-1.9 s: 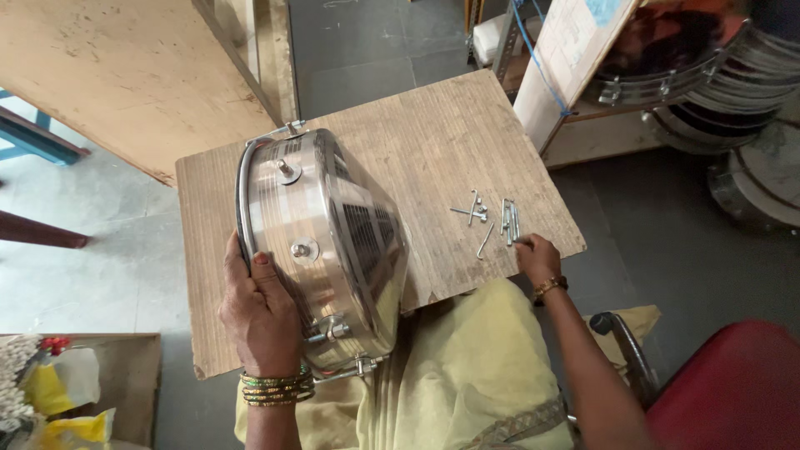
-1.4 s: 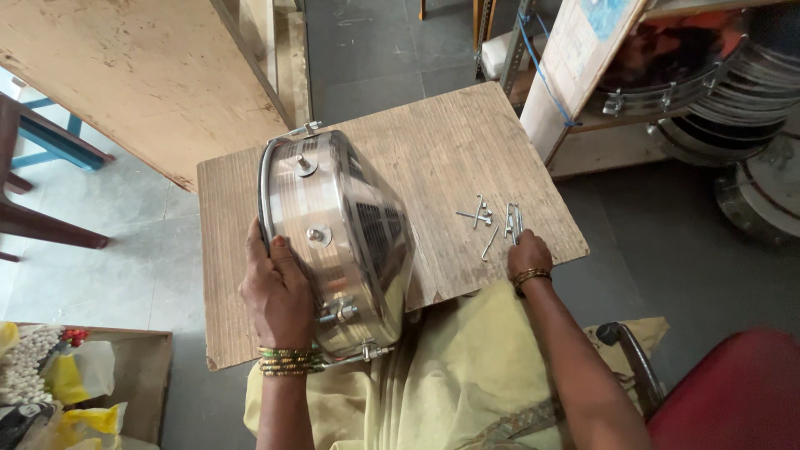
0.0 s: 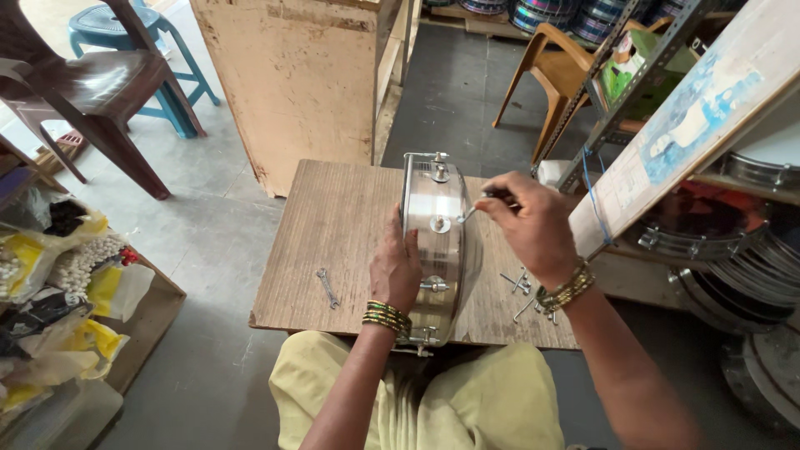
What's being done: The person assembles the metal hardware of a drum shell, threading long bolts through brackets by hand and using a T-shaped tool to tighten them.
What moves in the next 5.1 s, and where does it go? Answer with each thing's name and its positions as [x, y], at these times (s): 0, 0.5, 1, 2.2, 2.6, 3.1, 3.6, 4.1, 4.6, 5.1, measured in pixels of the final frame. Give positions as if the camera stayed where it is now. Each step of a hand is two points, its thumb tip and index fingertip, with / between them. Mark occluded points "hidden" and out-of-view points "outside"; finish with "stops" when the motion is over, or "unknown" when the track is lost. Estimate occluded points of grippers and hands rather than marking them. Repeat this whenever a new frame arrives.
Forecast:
long hooked steel bolt: [472, 210] [450, 207] [465, 207] [429, 220] stops
right hand: [475, 202]/[486, 192] [445, 199]/[448, 183] [488, 196]/[484, 186] [452, 227]/[458, 218] [455, 196]/[466, 184] [455, 196]/[466, 175] [457, 217]/[480, 184] [455, 223]/[455, 218] [448, 218]/[452, 219] [447, 227]/[459, 212]

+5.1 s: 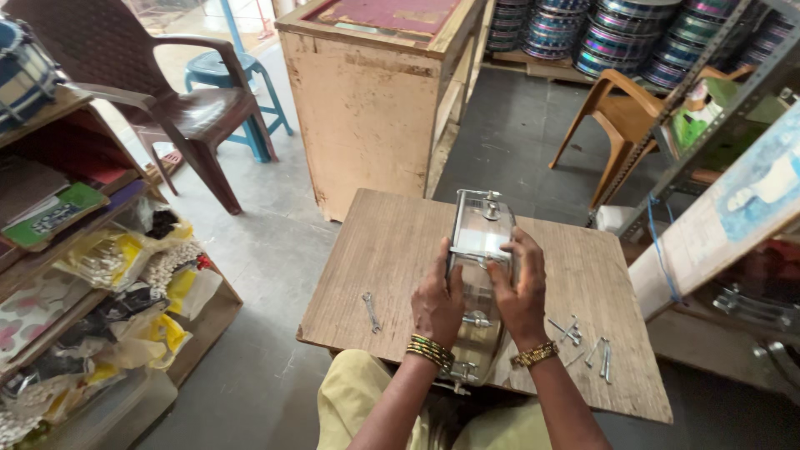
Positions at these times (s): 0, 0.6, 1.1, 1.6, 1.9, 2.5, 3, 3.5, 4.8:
steel drum shell: [480, 288] [479, 286] [479, 288] [479, 287] [478, 285] [480, 287] [479, 286] [480, 289] [512, 297]
long hooked steel bolt: [476, 255] [474, 256] [475, 257] [473, 255] [472, 255] [474, 254] [473, 254] [470, 257] [492, 307]
left hand: [459, 266]/[444, 238] [457, 269]/[439, 238] [456, 269]/[441, 242] [455, 269]/[442, 244] [457, 268]/[442, 243] [457, 268]/[442, 242] [459, 269]/[443, 241] [456, 271]/[444, 248] [498, 256]/[493, 237]
right hand: [490, 262]/[502, 249] [496, 257]/[501, 252] [491, 262]/[500, 256] [492, 256]/[495, 253] [494, 254]/[497, 252] [491, 262]/[497, 254] [490, 260]/[495, 251] [493, 260]/[498, 257] [557, 328]/[567, 315]

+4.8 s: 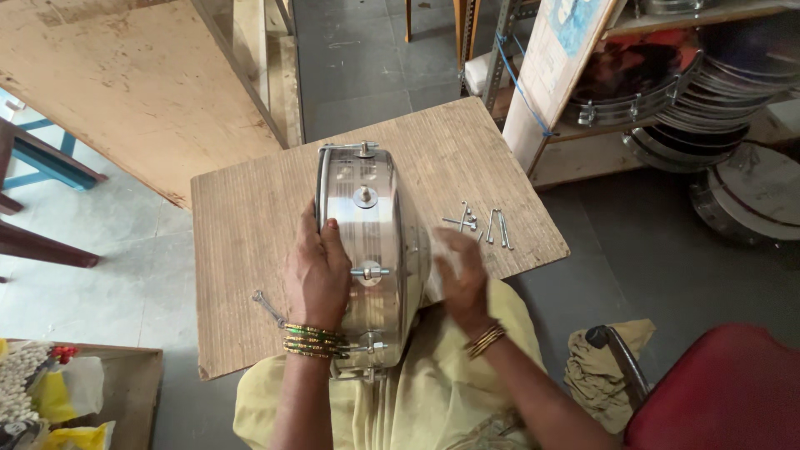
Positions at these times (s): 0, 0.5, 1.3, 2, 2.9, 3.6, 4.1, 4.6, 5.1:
steel drum shell: [369, 256] [379, 247] [368, 262] [365, 270] [359, 275] [354, 279] stops
long hooked steel bolt: [506, 230] [505, 226] [503, 227] [427, 183] [315, 198] [360, 185] [331, 205] [318, 208] [318, 211]
left hand: [330, 221]/[318, 198] [335, 208]/[325, 186] [320, 219]/[312, 196] [319, 219]/[303, 198] [306, 232]/[293, 211] [300, 236]/[287, 211] [299, 237]/[285, 213] [305, 243]/[270, 206] [304, 239]/[269, 198]
right hand: [436, 256]/[440, 237] [497, 245]/[507, 238] [515, 238]/[513, 236] [452, 159]/[446, 140] [309, 175]/[298, 151] [387, 168]/[386, 161] [360, 203]/[365, 198] [350, 204]/[354, 199] [352, 218]/[354, 200]

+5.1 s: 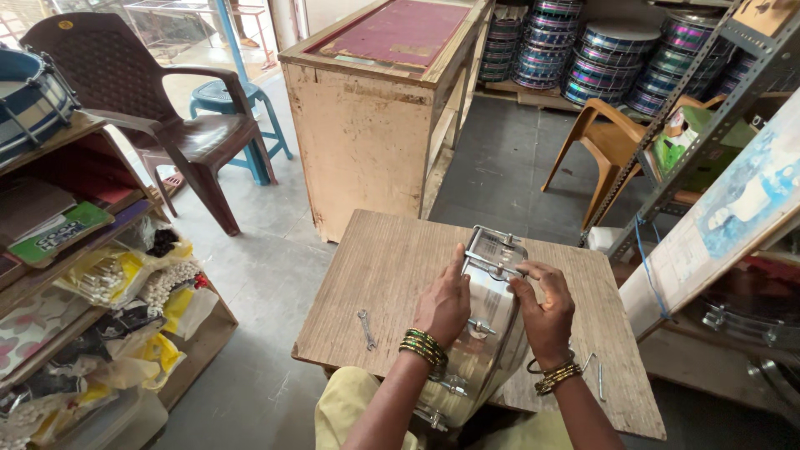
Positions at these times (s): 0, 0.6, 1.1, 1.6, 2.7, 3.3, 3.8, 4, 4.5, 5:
steel drum shell: [485, 323] [491, 329] [487, 331] [489, 332] [487, 333] [489, 334] stops
long hooked steel bolt: [492, 264] [497, 272] [490, 284] [489, 289] [484, 292] [485, 296] [484, 301] [486, 302] [491, 301] [491, 297]
left hand: [466, 279]/[457, 242] [475, 282]/[463, 249] [474, 300]/[454, 256] [471, 304]/[453, 263] [468, 307]/[448, 266] [466, 311]/[448, 269] [469, 315]/[450, 272] stops
right hand: [513, 279]/[521, 268] [520, 286]/[522, 278] [519, 289]/[519, 288] [520, 267]/[534, 245] [516, 293]/[518, 291] [529, 295]/[549, 261] [512, 292]/[543, 261] [523, 293]/[532, 270] [518, 305]/[518, 299] [513, 304]/[518, 296]

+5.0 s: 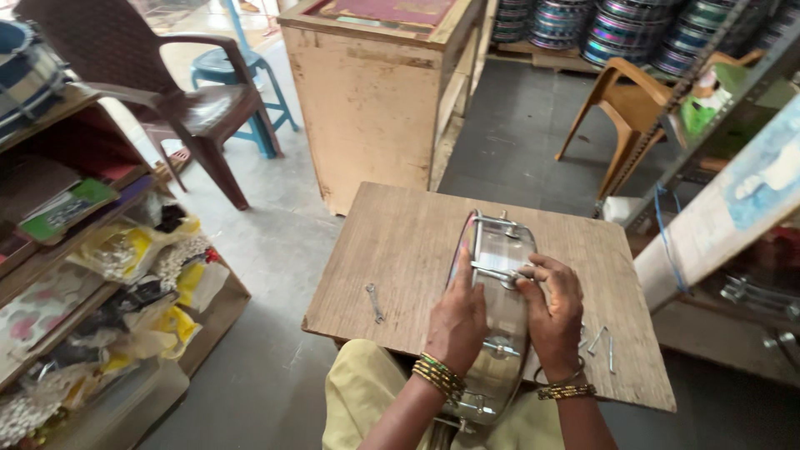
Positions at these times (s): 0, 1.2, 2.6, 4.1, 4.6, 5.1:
steel drum shell: [495, 315] [496, 306] [464, 331] [460, 297] [486, 286] [493, 292]
long hooked steel bolt: [498, 271] [493, 256] [505, 218] stops
left hand: [481, 289]/[459, 243] [478, 275]/[459, 237] [453, 272]/[460, 261] [433, 300]/[430, 300] [443, 288]/[442, 286] [454, 278]/[456, 277]
right hand: [521, 279]/[526, 270] [515, 268]/[519, 261] [502, 375]/[490, 383] [519, 319]/[507, 317] [618, 368]/[616, 365] [610, 357]/[613, 350]

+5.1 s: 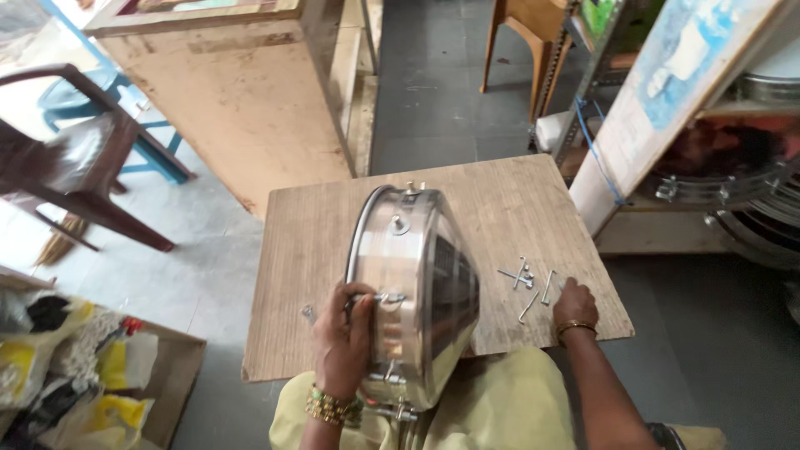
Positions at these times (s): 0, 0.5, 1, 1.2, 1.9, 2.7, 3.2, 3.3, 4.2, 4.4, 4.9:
steel drum shell: [412, 297] [405, 305] [410, 327] [412, 325] [405, 335] [399, 340] [403, 326] [405, 321] [410, 305] [413, 304] [409, 317]
long hooked steel bolt: [561, 280] [545, 278] [542, 260] [494, 241] [361, 261] [354, 275] [380, 266] [378, 260] [372, 247] [377, 243] [377, 242]
long hooked steel bolt: [548, 288] [548, 288] [548, 288] [548, 288] [548, 288] [548, 288] [548, 288] [548, 288] [548, 288] [549, 285] [534, 255]
left hand: [364, 297]/[367, 294] [362, 295]/[363, 295] [369, 277]/[352, 239] [369, 282]/[351, 244] [367, 284]/[354, 257] [362, 283]/[332, 256] [365, 286]/[344, 245] [363, 283]/[340, 246] [360, 270]/[337, 241] [364, 263]/[341, 232] [361, 264]/[343, 233]
right hand: [568, 298]/[569, 289] [563, 288]/[564, 286] [537, 286]/[544, 220] [499, 259]/[497, 202] [352, 248]/[330, 211] [365, 273]/[358, 257] [439, 241]/[436, 221] [503, 232]/[501, 217] [547, 305]/[548, 306] [550, 307]/[549, 303] [534, 257]/[531, 250]

